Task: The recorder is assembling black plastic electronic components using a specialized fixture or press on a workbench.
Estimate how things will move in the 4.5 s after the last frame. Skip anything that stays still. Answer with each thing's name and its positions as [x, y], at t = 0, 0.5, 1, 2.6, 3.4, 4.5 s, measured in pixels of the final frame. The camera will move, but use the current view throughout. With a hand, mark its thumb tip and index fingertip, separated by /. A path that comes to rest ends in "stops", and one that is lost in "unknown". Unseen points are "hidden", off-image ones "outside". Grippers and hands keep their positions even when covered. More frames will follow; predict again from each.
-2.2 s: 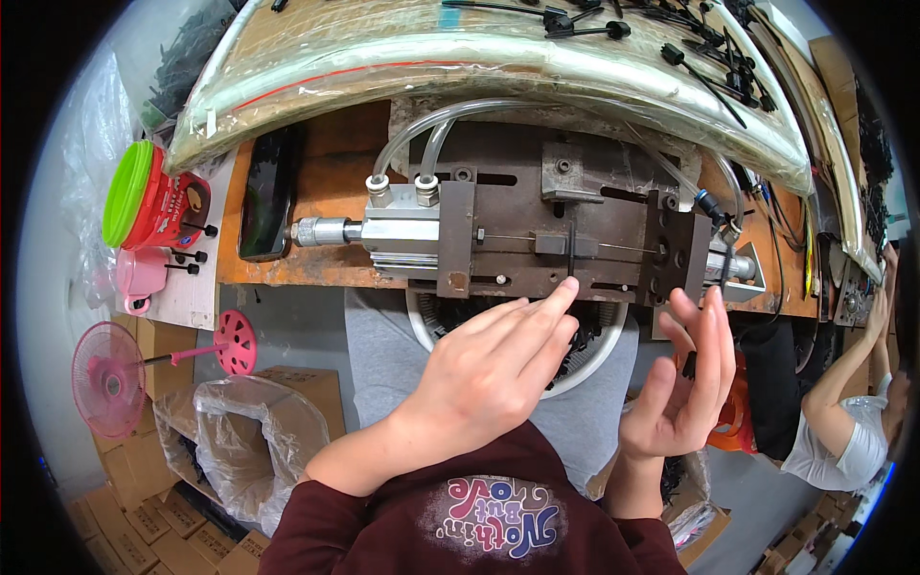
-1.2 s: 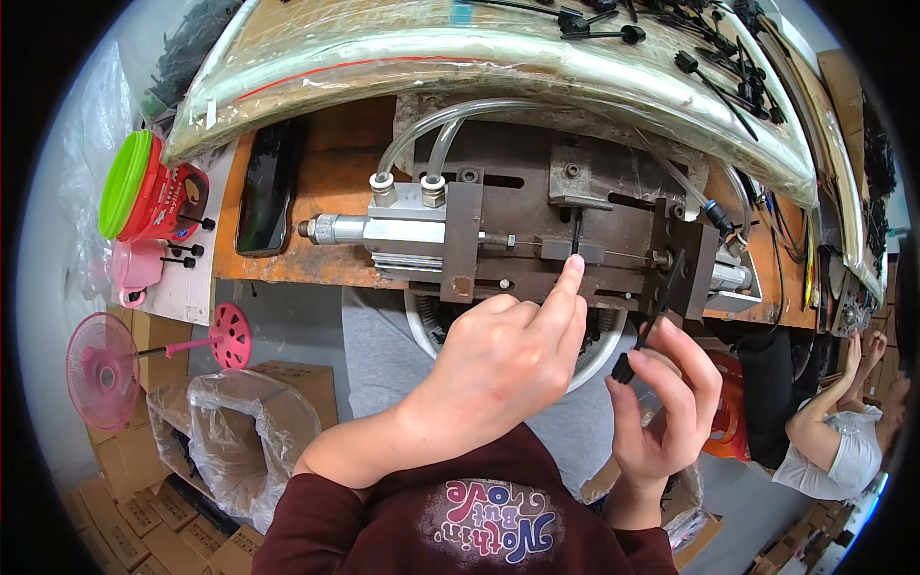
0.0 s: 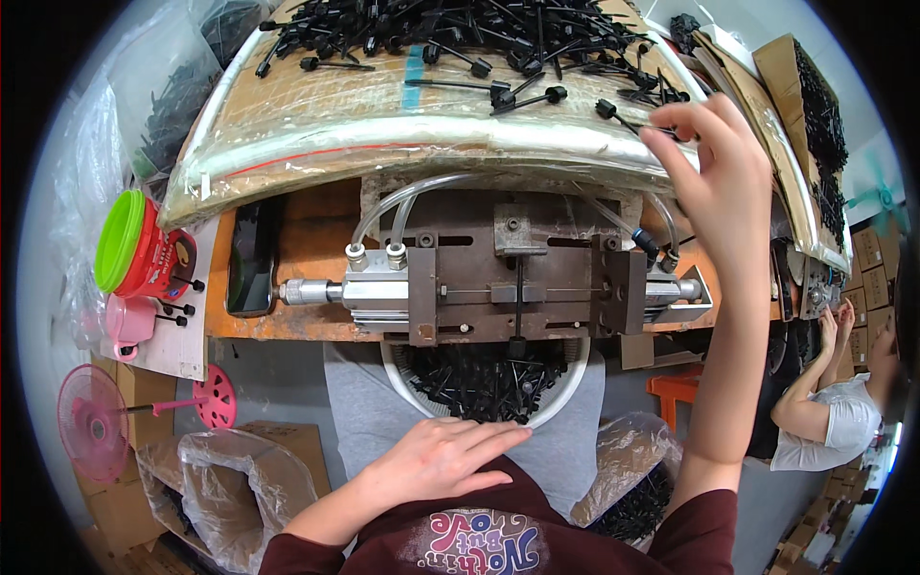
black plastic stem with knob: [625, 124] [572, 220] [503, 331] [519, 277] [519, 282] hidden
black plastic stem with knob: hidden [648, 126] [648, 126] [650, 131] [666, 282] [614, 335]
left hand: [507, 480]/[525, 430] [492, 426]/[494, 360] [507, 419]/[509, 377] [523, 359]/[520, 337] [541, 381]/[539, 311] [515, 363]/[521, 337]
right hand: [649, 142]/[662, 134] [562, 318]/[556, 296] [672, 141]/[688, 94] [681, 145]/[681, 129] [678, 271]/[675, 253] [633, 361]/[643, 351]

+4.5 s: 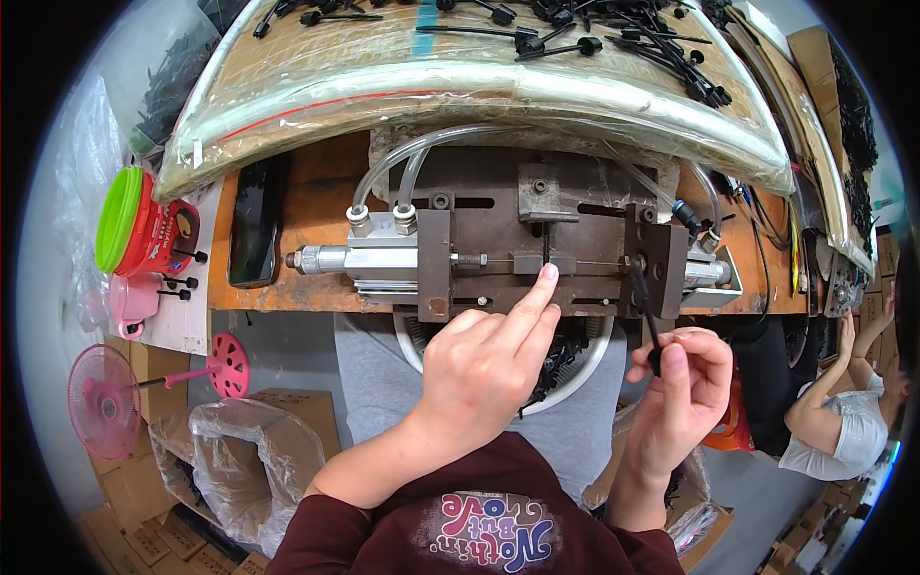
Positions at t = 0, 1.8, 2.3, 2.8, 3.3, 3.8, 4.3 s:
black plastic stem with knob: [648, 319] [574, 356] [579, 361] [583, 358] [566, 387] [578, 377] [579, 387]
left hand: [537, 341]/[544, 313] [548, 421]/[571, 398] [556, 419]/[575, 400] [545, 413]/[569, 396] [538, 438]/[561, 420] [530, 440]/[546, 422] [531, 454]/[536, 436]

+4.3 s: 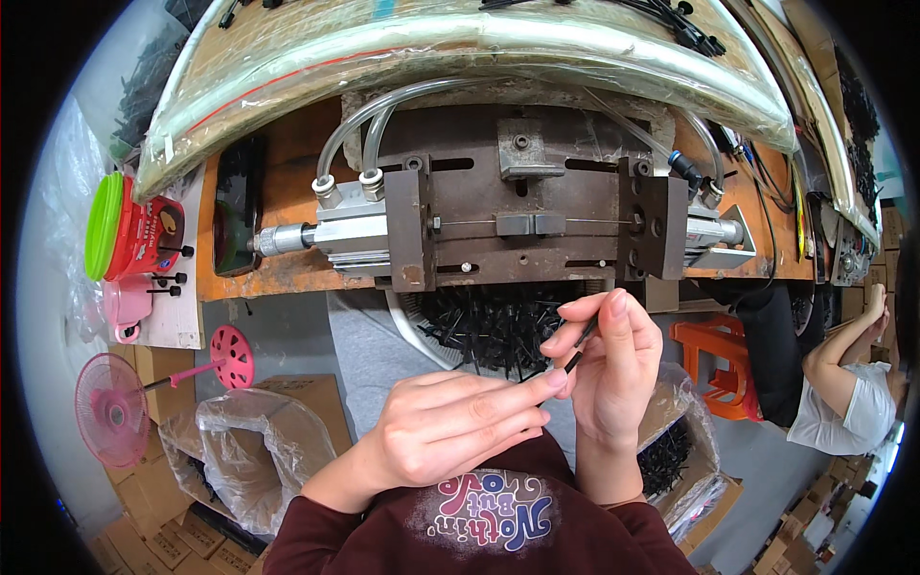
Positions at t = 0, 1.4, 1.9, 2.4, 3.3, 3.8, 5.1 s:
black plastic stem with knob: [575, 356] [574, 362] [575, 358] [539, 254] [537, 238] hidden hidden
left hand: [528, 431]/[531, 412] [532, 436]/[538, 413] [533, 432]/[542, 408] [533, 344]/[531, 315] [535, 330]/[530, 304] [403, 280]/[388, 263] [452, 343]/[454, 312]
right hand: [623, 297]/[565, 309] [609, 317]/[563, 330] [610, 314]/[565, 327] [576, 325]/[566, 296] [545, 382]/[525, 357] [490, 359]/[462, 344] outside

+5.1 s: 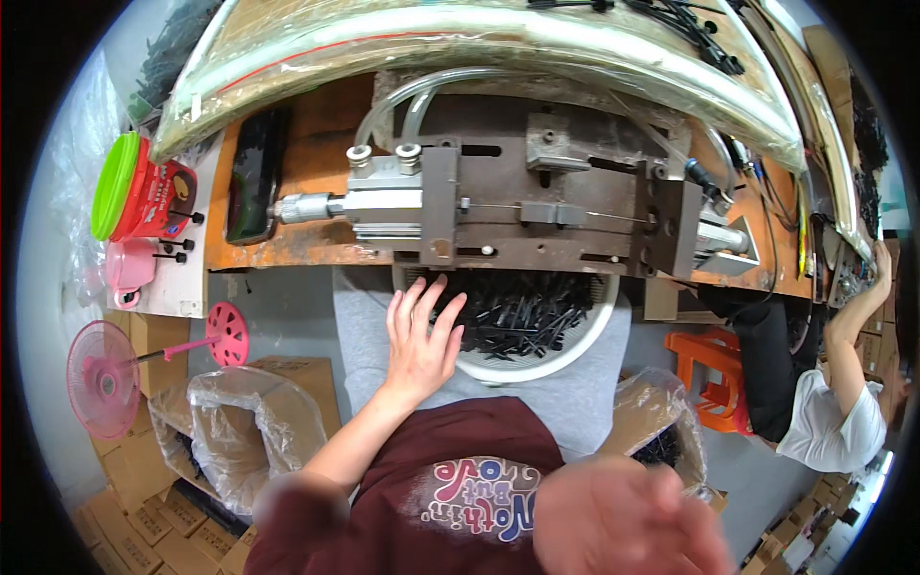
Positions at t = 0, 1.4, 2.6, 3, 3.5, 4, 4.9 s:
bunch of black plastic stems: hidden [691, 32] [748, 57] [696, 220] [593, 340] [605, 300] [619, 314]
black plastic stem with knob: hidden hidden hidden hidden [566, 290] [551, 372] [553, 393]
left hand: [456, 331]/[461, 299] [483, 365]/[508, 343] [488, 370]/[512, 352] [542, 350]/[571, 329] [543, 361]/[571, 324] [521, 420]/[544, 389] [528, 429]/[549, 402]
right hand: outside [688, 47]/[706, 31] [737, 66]/[729, 53] [678, 222]/[666, 191] [584, 329]/[559, 307] [610, 299]/[578, 291] [618, 312]/[599, 299]

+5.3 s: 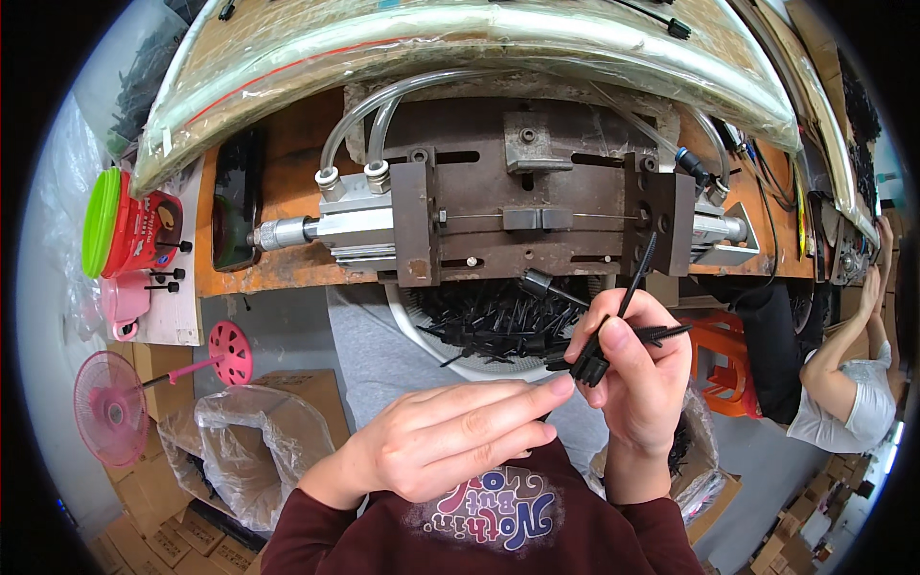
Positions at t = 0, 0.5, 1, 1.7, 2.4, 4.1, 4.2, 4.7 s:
bunch of black plastic stems: [607, 331] [604, 339] [618, 325] [618, 357] [639, 356] [647, 359] [644, 363] [631, 364]
black plastic stem with knob: [548, 413] [546, 415] [538, 245] [541, 203] hidden hidden hidden hidden
black plastic stem with knob: hidden hidden hidden hidden [590, 323] [538, 206] stops
left hand: [525, 445]/[542, 419] [524, 445]/[542, 422] [520, 355]/[534, 316] [529, 304]/[540, 275] [551, 383]/[574, 358] [531, 308]/[539, 278] stops
right hand: [607, 328]/[588, 319] [605, 333]/[585, 322] [619, 324]/[607, 310] [593, 365]/[609, 365] [594, 355]/[601, 346] [664, 350]/[645, 333] [664, 351]/[644, 336] [632, 345]/[619, 351]

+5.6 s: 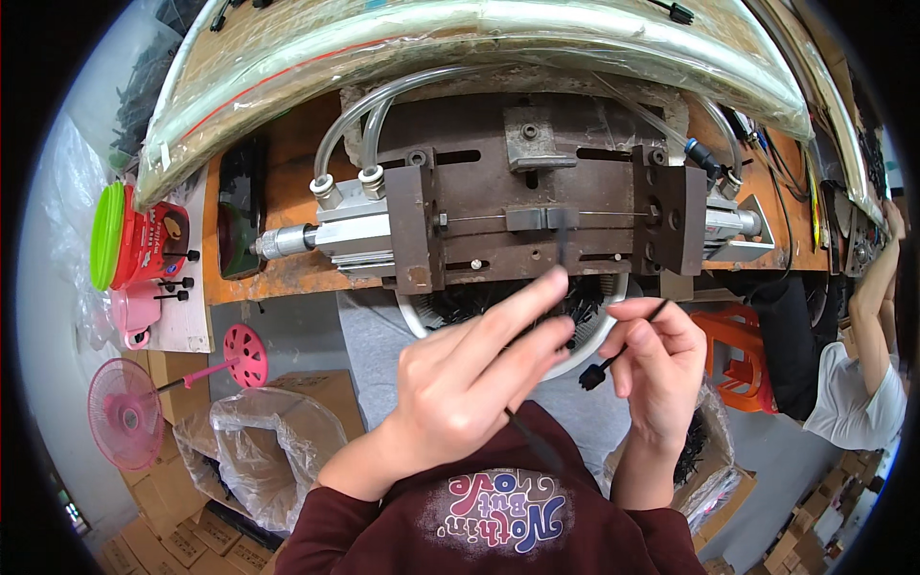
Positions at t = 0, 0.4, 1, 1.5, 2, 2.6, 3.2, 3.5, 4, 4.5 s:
black plastic stem with knob: [562, 252] [541, 201] [545, 262] hidden hidden hidden hidden hidden hidden hidden
black plastic stem with knob: [624, 345] [642, 343] [631, 324] [584, 326] [571, 373] [590, 353] [622, 336] hidden hidden hidden
black plastic stem with knob: hidden hidden hidden [544, 204] [545, 235] hidden hidden hidden hidden hidden
left hand: [553, 350]/[559, 322] [536, 308]/[542, 279] [564, 398]/[598, 372] [530, 298]/[547, 271] [542, 339]/[560, 308] [534, 387]/[553, 348] [606, 391]/[597, 357] [604, 412]/[600, 381] unknown
right hand: [626, 325]/[611, 308] [647, 349]/[643, 316] [630, 321]/[603, 313] [640, 326]/[626, 304] [581, 373]/[584, 350] [628, 340]/[602, 313] [679, 273]/[652, 275] [776, 187]/[740, 183] [767, 294]/[745, 285] [684, 299]/[684, 261]

